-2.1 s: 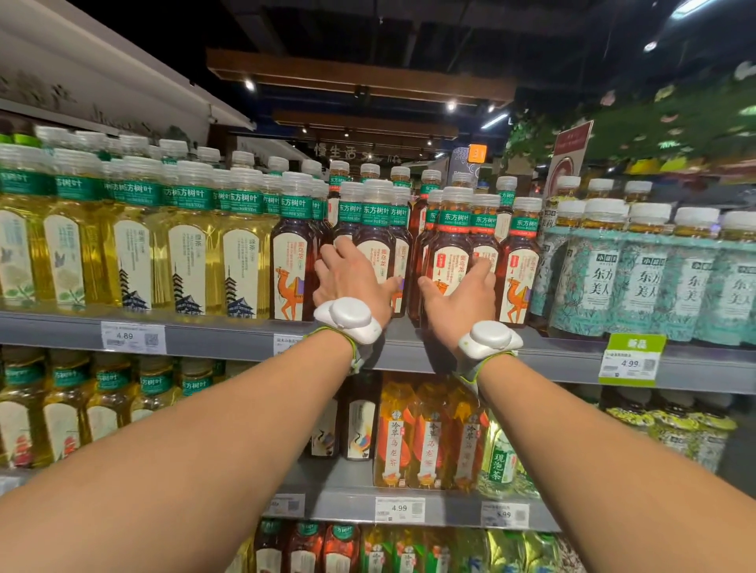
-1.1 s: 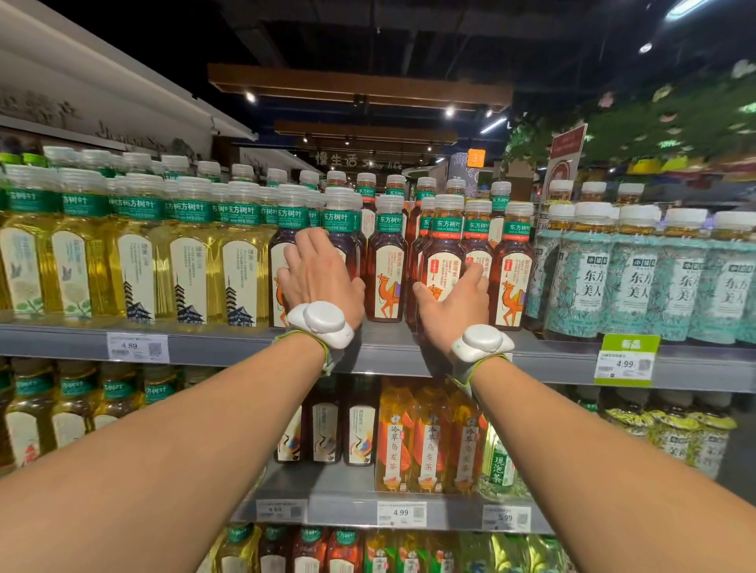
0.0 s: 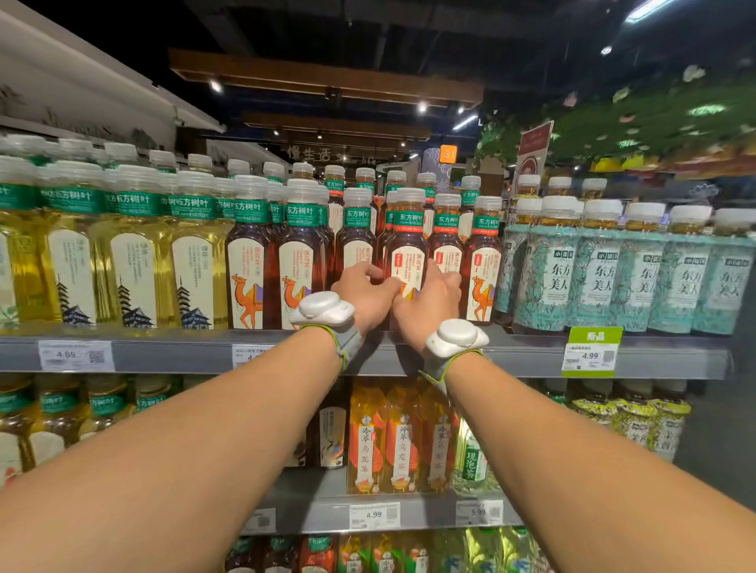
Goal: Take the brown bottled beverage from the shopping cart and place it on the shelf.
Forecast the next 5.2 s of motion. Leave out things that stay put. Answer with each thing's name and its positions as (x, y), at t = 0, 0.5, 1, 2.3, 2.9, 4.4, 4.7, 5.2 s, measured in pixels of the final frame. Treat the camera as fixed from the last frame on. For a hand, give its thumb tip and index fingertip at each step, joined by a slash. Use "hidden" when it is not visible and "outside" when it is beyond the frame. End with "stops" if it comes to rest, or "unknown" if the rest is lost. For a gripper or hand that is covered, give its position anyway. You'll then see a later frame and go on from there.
left hand: (398, 278)/(388, 276) (391, 289)/(388, 281) (387, 291)/(384, 277) (381, 286)/(380, 271) (336, 466)/(349, 452) outside outside outside
right hand: (397, 289)/(423, 264) (421, 291)/(430, 275) (420, 293)/(426, 282) (406, 291)/(407, 278) (364, 472)/(360, 462) outside outside outside

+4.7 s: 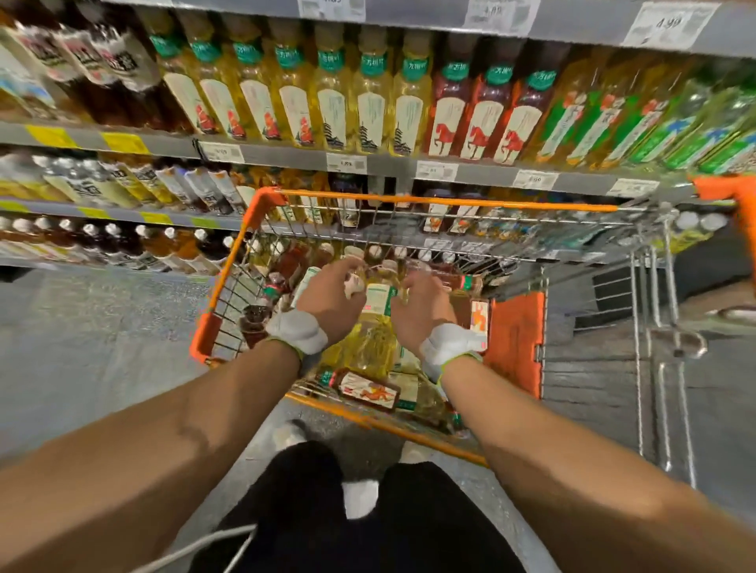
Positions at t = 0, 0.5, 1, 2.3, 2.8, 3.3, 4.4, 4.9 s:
brown tea bottle with camel label, green neck band: (306, 281) (306, 281) (306, 281) (296, 276) (327, 301) (319, 301) (357, 289) (370, 308)
brown tea bottle with camel label, green and red neck band: (285, 268) (285, 268) (285, 268) (285, 268) (285, 268) (285, 270) (331, 293) (332, 313)
left hand: (358, 290)/(359, 260) (264, 287)/(269, 265) (281, 294)/(285, 275) (291, 263)/(287, 280) (300, 275)/(296, 293) (288, 307)/(273, 298) (339, 262)/(328, 258) (344, 233)/(341, 258)
right hand: (393, 290)/(402, 279) (305, 298)/(314, 289) (295, 302)/(306, 304) (300, 306)/(292, 305) (307, 311)/(316, 298) (298, 314)/(313, 304) (335, 293)/(353, 280) (346, 293)/(358, 295)

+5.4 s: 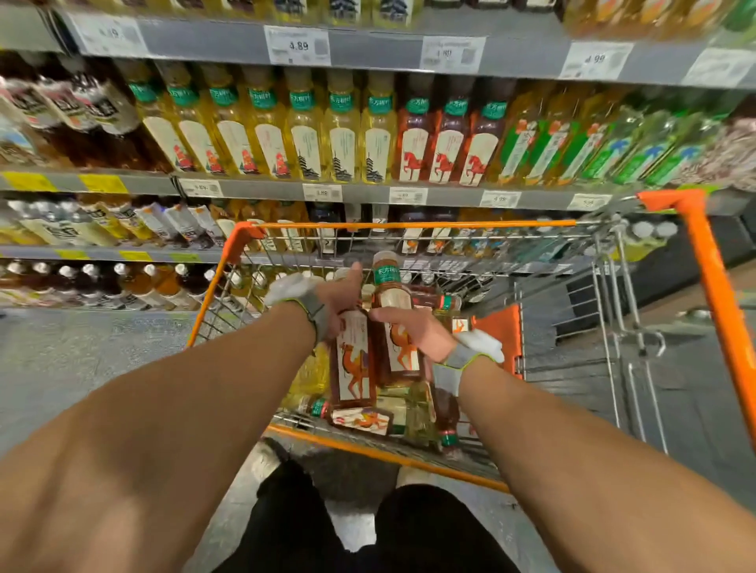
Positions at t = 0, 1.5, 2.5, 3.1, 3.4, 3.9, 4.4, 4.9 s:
brown tea bottle with camel label, green neck band: (396, 321) (515, 97) outside hidden hidden hidden outside outside
brown tea bottle with camel label, green and red neck band: (351, 345) (428, 112) outside hidden hidden hidden hidden outside
left hand: (365, 262)/(369, 307) (465, 7)/(465, 38) unknown
right hand: (379, 313)/(369, 311) (480, 56)/(513, 66) unknown

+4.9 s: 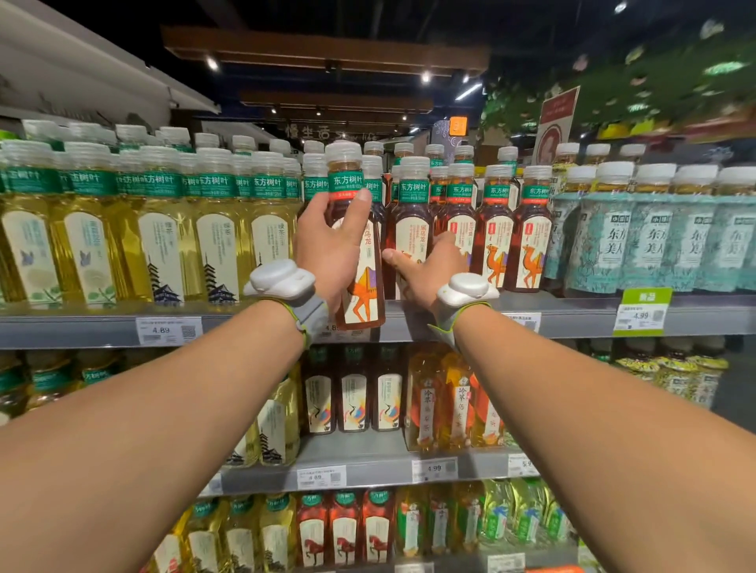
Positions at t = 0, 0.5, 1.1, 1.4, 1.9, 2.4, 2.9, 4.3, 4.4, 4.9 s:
brown tea bottle with camel label, green and red neck band: (353, 239) (360, 241) (395, 234) (438, 214) (467, 221) (452, 232) (455, 234) (455, 231) (455, 233) (451, 240)
left hand: (364, 186)/(360, 203) (370, 189)/(365, 206) (419, 184)/(405, 194) (453, 167)/(451, 176) (427, 194)/(417, 155) (432, 203)/(408, 147) (430, 205)/(407, 151) (429, 205)/(404, 148) (430, 206)/(405, 147) (429, 208)/(408, 162)
right hand: (383, 249)/(431, 243) (392, 251)/(427, 244) (394, 267)/(422, 230) (441, 230)/(468, 208) (452, 227)/(487, 225) (436, 255)/(479, 240) (438, 259)/(477, 256) (440, 259)/(477, 256) (440, 259)/(477, 256) (439, 256)/(481, 250)

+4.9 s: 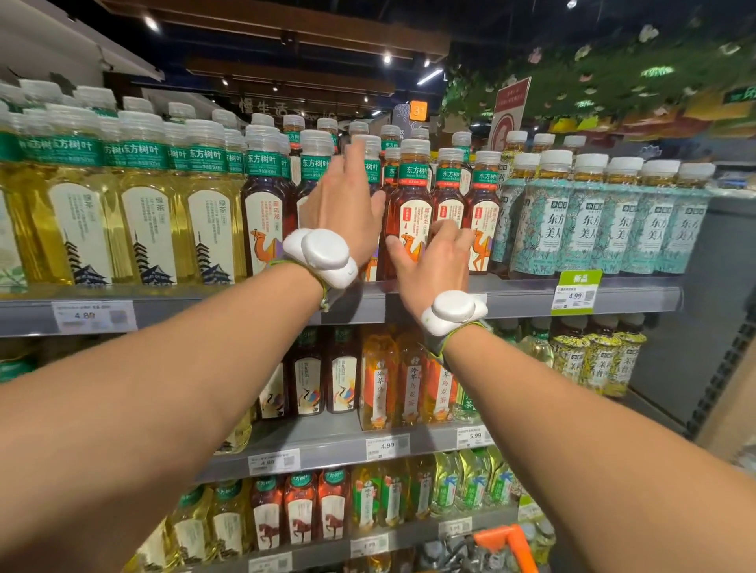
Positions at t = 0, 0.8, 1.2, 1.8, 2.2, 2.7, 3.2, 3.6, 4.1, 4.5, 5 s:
left hand: (379, 189)/(357, 139) (330, 510)/(324, 514) outside outside outside outside outside outside outside outside outside
right hand: (390, 238)/(431, 232) (350, 522)/(370, 520) outside outside outside outside outside outside outside outside outside

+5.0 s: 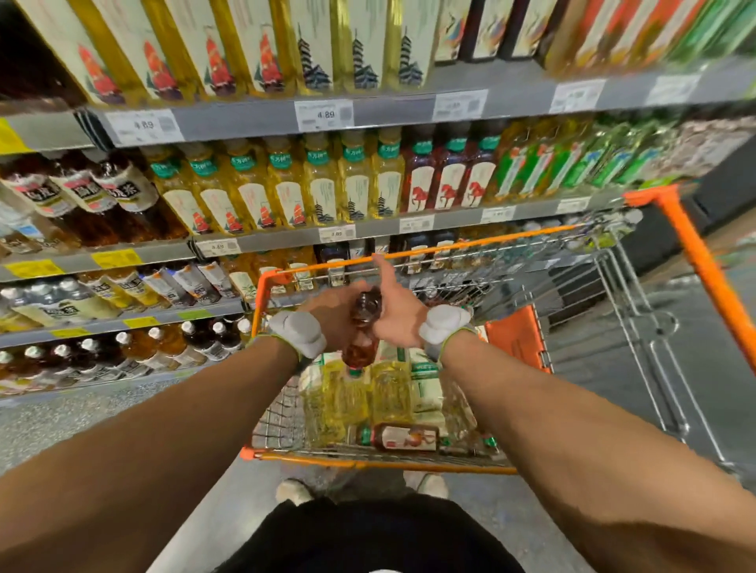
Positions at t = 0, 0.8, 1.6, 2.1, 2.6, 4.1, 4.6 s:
brown tea bottle with camel label, green and red neck band: (364, 325) (397, 329) (396, 367) (396, 379) (393, 386) (380, 306) (415, 273)
brown tea bottle with camel label, green and red neck band: (399, 437) (399, 437) (399, 437) (399, 441) (400, 443) (419, 301) (451, 268)
left hand: (369, 338)/(370, 295) (392, 355)/(389, 321) (407, 358)/(406, 359) (401, 372)/(405, 379) (413, 369)/(402, 374) (384, 269)/(397, 285) (438, 261)/(424, 255)
right hand: (369, 324)/(376, 251) (400, 360)/(402, 326) (425, 411)/(436, 403) (424, 424)/(424, 426) (413, 442)/(420, 437) (412, 330)/(413, 322) (454, 304)/(445, 290)

